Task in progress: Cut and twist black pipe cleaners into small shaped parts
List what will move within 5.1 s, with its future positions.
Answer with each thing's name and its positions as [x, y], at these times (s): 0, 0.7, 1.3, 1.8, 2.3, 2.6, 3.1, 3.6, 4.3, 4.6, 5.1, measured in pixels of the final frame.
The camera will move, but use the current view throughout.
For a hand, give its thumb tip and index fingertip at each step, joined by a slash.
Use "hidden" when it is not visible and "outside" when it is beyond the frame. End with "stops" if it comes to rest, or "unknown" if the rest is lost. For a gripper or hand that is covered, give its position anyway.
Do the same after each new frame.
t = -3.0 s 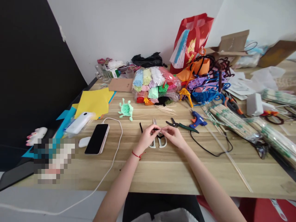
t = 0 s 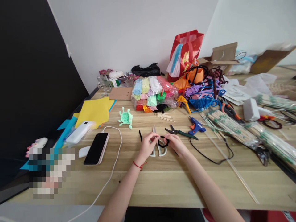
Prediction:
black pipe cleaner loop: [162, 142] [164, 142] [161, 139] [160, 137] [161, 138] [160, 137] [160, 135] [161, 136] [162, 139] [163, 139] [160, 138]
left hand: [160, 138]/[160, 139] [161, 139]/[161, 140] [160, 138]/[160, 134] [156, 136]/[157, 131] [157, 137]/[157, 133] [157, 138]/[156, 134] [157, 137]/[156, 134] [158, 138]/[157, 135] [159, 140]/[159, 134] stops
right hand: [165, 136]/[166, 141] [165, 135]/[165, 140] [165, 135]/[163, 136] [165, 136]/[163, 135] [165, 135]/[164, 135] [166, 135]/[164, 134] [163, 139]/[164, 133] [163, 138]/[165, 133] [166, 135]/[165, 131] [164, 136]/[163, 133] [164, 137]/[163, 133]

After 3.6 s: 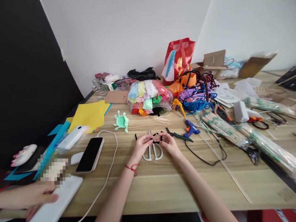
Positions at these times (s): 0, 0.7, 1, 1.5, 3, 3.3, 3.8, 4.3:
left hand: [154, 141]/[153, 138] [155, 143]/[155, 137] [157, 144]/[156, 138] [154, 141]/[156, 139] [156, 144]/[156, 141] [156, 143]/[156, 142] [154, 141]/[154, 141] [157, 147]/[156, 145]
right hand: [159, 141]/[160, 136] [162, 138]/[161, 134] [159, 139]/[159, 136] [159, 140]/[159, 136] [160, 143]/[159, 142] [159, 142]/[159, 141] [160, 142]/[159, 141] [160, 145]/[159, 144]

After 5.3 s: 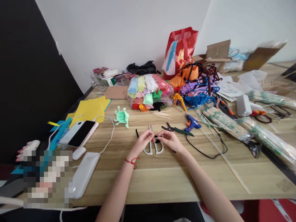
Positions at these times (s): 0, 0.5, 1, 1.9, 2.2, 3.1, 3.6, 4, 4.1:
black pipe cleaner loop: [156, 139] [156, 138] [156, 140] [154, 140] [155, 139] [160, 144] [155, 140] [157, 142] [157, 143]
right hand: [157, 139]/[157, 138] [157, 138]/[157, 136] [156, 140]/[156, 143] stops

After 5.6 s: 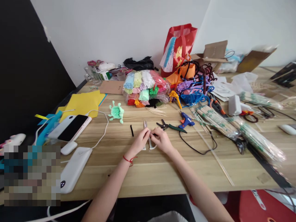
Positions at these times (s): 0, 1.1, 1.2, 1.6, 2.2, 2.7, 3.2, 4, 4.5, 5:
left hand: [150, 132]/[148, 137] [147, 130]/[147, 129] [148, 131]/[148, 130] [147, 131]/[147, 132] [148, 133]/[148, 133] [147, 132]/[148, 133] [148, 132]/[148, 134] [147, 132]/[147, 133] stops
right hand: [150, 136]/[150, 138] [151, 133]/[150, 131] [151, 132]/[151, 131] [152, 132]/[152, 132] [150, 136]/[146, 135] [150, 136]/[146, 135] [150, 136]/[145, 136] [149, 136]/[146, 136] [149, 136]/[146, 138] [150, 135]/[146, 139]

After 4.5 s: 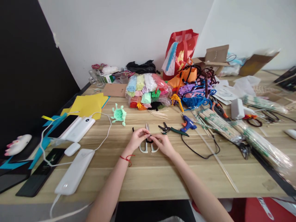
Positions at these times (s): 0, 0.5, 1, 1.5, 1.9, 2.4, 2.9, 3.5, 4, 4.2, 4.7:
black pipe cleaner loop: [149, 139] [150, 139] [149, 138] [151, 133] [150, 134] [150, 129] [151, 130] [151, 129] [151, 131] stops
left hand: [150, 136]/[149, 134] [150, 136]/[149, 134] [149, 134]/[149, 132] [153, 136]/[151, 130] [148, 132]/[148, 128] [151, 135]/[148, 128] [151, 133]/[150, 136] [151, 133]/[148, 135] [151, 132]/[150, 134] stops
right hand: [151, 139]/[148, 141] [152, 138]/[149, 141] [153, 136]/[150, 137] [155, 134]/[155, 134] [155, 136]/[155, 137] [155, 134]/[154, 135] [154, 133]/[155, 134] [156, 133]/[156, 133] [156, 133]/[156, 135] [156, 133]/[155, 134] [156, 136]/[155, 137]

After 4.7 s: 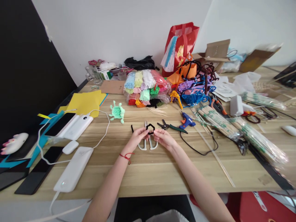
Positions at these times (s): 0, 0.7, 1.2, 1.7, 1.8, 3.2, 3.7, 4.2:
left hand: [150, 131]/[151, 133] [147, 129]/[149, 131] [146, 129]/[148, 133] [147, 131]/[148, 135] [147, 130]/[148, 135] [132, 127]/[130, 125] [143, 129]/[143, 126] [148, 130]/[148, 134]

